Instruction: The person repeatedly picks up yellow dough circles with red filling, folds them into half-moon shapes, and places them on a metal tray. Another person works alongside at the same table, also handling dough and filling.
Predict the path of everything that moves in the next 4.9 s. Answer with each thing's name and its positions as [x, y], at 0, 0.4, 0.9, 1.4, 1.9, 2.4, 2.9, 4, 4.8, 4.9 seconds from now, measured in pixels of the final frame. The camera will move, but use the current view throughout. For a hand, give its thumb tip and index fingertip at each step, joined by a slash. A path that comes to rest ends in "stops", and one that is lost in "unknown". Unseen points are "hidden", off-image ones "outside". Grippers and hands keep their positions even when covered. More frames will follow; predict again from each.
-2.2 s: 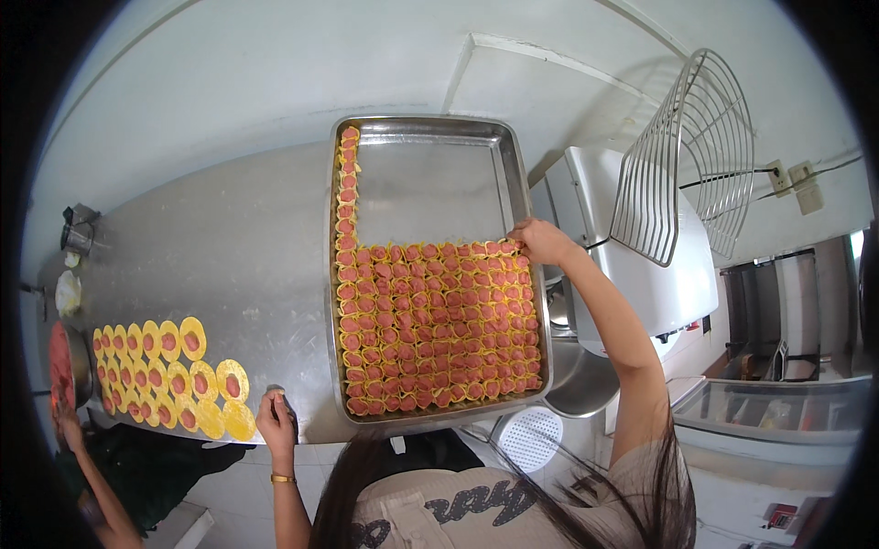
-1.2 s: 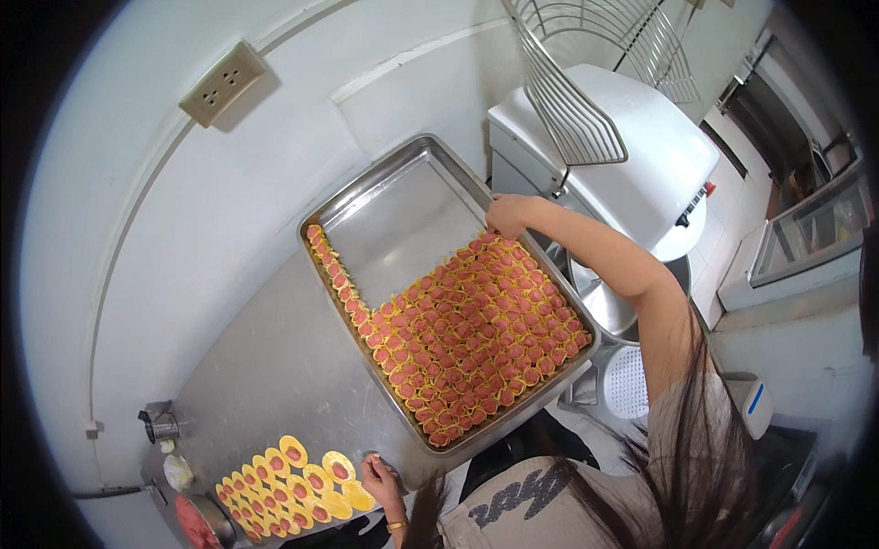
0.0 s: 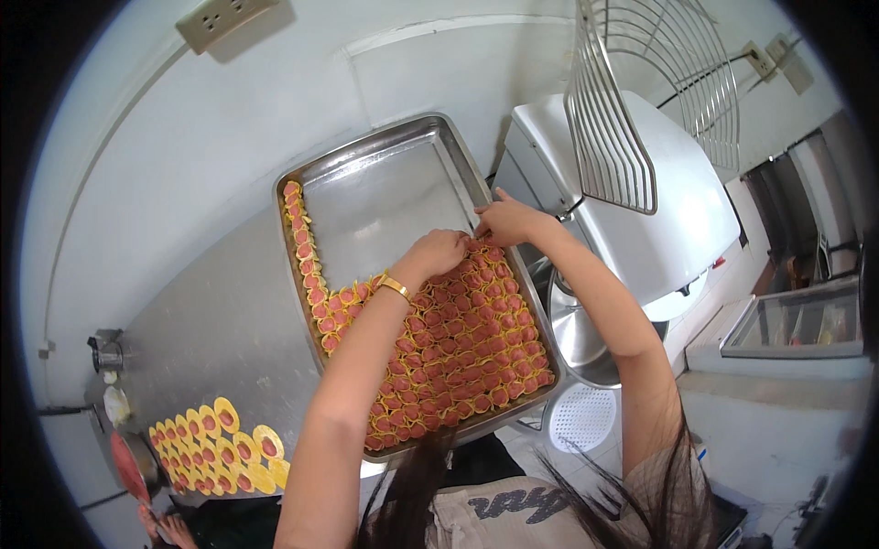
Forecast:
yellow dumpling with red filling: [482, 242] [469, 248] [456, 250] [465, 249] [465, 249] hidden hidden hidden hidden hidden
yellow dough circle with red filling: [225, 416] [225, 416] [225, 416] [225, 416] [225, 416] [225, 416] [225, 416] [328, 434] stops
left hand: [464, 240]/[461, 238] [335, 271]/[342, 262] [296, 429]/[307, 419] [325, 460]/[333, 452] [334, 470]/[341, 464] [305, 484]/[304, 482] [241, 468]/[238, 465] [316, 429]/[310, 423] [331, 434]/[330, 420] [332, 434]/[330, 420]
right hand: [490, 242]/[483, 237] [485, 243]/[466, 241] [470, 235]/[453, 236] [466, 206]/[458, 208] [453, 230]/[439, 231] [402, 246]/[384, 240] [270, 395]/[263, 383] [345, 421]/[349, 410] [353, 431]/[348, 417] [352, 431]/[347, 418]

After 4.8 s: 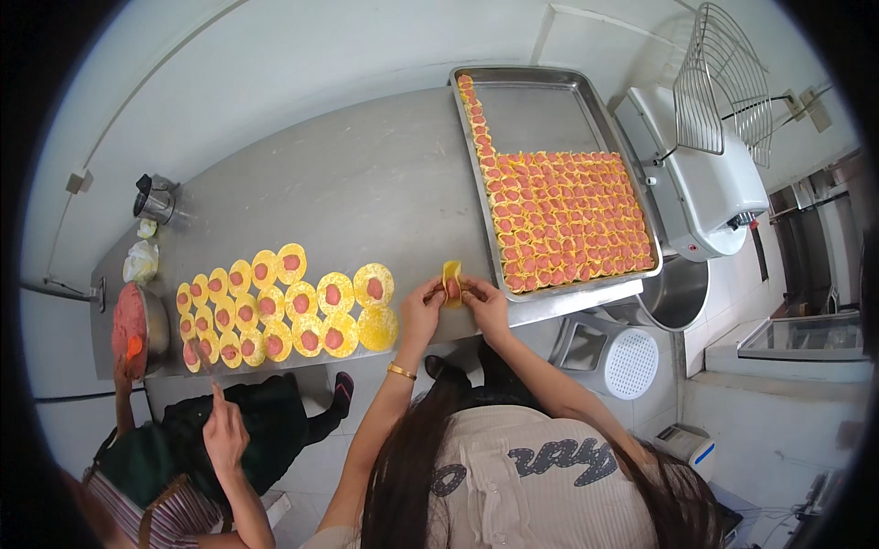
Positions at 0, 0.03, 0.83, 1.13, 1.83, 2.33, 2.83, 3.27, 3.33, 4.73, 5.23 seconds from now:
yellow dough circle with red filling: [452, 285] [452, 285] [444, 267] [445, 281] [453, 295] [457, 288] [454, 286] [451, 284] [451, 284] [520, 130] [501, 148]
left hand: [438, 295]/[439, 279] [439, 294]/[440, 280] [435, 282]/[432, 276] [442, 290]/[436, 285] [452, 303]/[447, 291] [454, 300]/[444, 289] [457, 294]/[447, 285] [453, 292]/[442, 285] [452, 293]/[441, 285] [421, 269]/[447, 265] [420, 309]/[442, 302]
right hand: [463, 293]/[461, 279] [463, 293]/[461, 279] [458, 278]/[459, 264] [461, 287]/[456, 270] [466, 291]/[459, 284] [468, 288]/[462, 278] [469, 287]/[456, 274] [467, 284]/[453, 275] [467, 284]/[453, 275] [503, 149]/[503, 137] [499, 157]/[488, 152]

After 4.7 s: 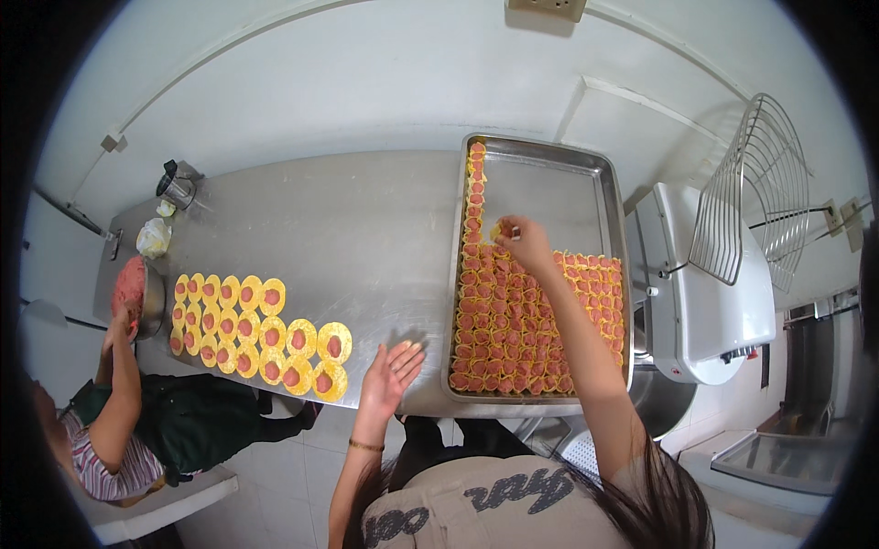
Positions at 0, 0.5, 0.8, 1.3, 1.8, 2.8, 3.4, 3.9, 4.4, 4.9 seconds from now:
yellow dough circle with red filling: [505, 231] [490, 239] stops
yellow dough circle with red filling: [272, 296] [272, 296] [272, 296] [272, 296] [272, 296] [394, 354] [386, 351] [381, 353] [392, 374] [400, 374]
left hand: [379, 344]/[407, 345] [371, 378]/[395, 376] [382, 373]/[408, 372] [312, 351]/[323, 354] [276, 307]/[272, 311] [389, 360]/[393, 346] [387, 349]/[389, 345] [384, 358]/[382, 349] [400, 381]/[394, 367] [413, 387]/[404, 370]
right hand: [494, 240]/[497, 226] [494, 243]/[485, 233] [497, 244]/[483, 235] [503, 221]/[500, 214] [316, 290]/[315, 282] [419, 358]/[422, 343] [409, 352]/[410, 344] [409, 358]/[412, 341] [415, 373]/[409, 359] [418, 378]/[414, 363]

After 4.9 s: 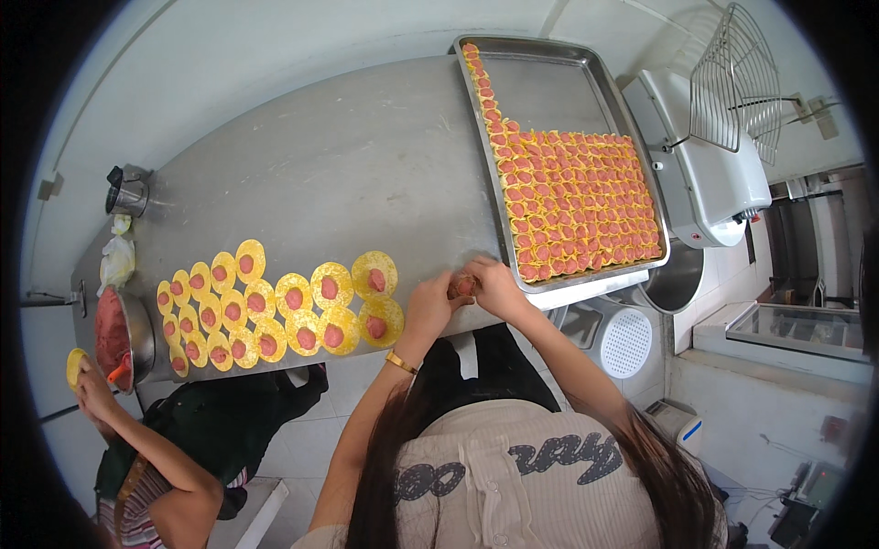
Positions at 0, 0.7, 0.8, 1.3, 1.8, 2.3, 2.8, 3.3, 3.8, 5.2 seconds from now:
yellow dough circle with red filling: [463, 285] [468, 287] [467, 285] [467, 278] [468, 276] [465, 277] [493, 233] [516, 127] [521, 128] hidden
yellow dough circle with red filling: [249, 262] [249, 262] [249, 262] [249, 262] [249, 262] [249, 262] [249, 262] [249, 262] [249, 262] [260, 236]
left hand: [470, 300]/[455, 285] [469, 296]/[454, 287] [467, 296]/[455, 286] [462, 290]/[455, 274] [465, 285]/[456, 272] [447, 269]/[454, 267] [455, 244]/[475, 244] [423, 288]/[440, 282] [445, 277]/[463, 272] [320, 384]/[332, 369]
right hand: [472, 288]/[464, 273] [481, 286]/[469, 272] [480, 287]/[466, 270] [475, 279]/[469, 262] [480, 282]/[471, 268] [472, 283]/[462, 264] [496, 233]/[487, 216] [512, 131]/[507, 123] [523, 129]/[505, 130] [282, 215]/[271, 205]

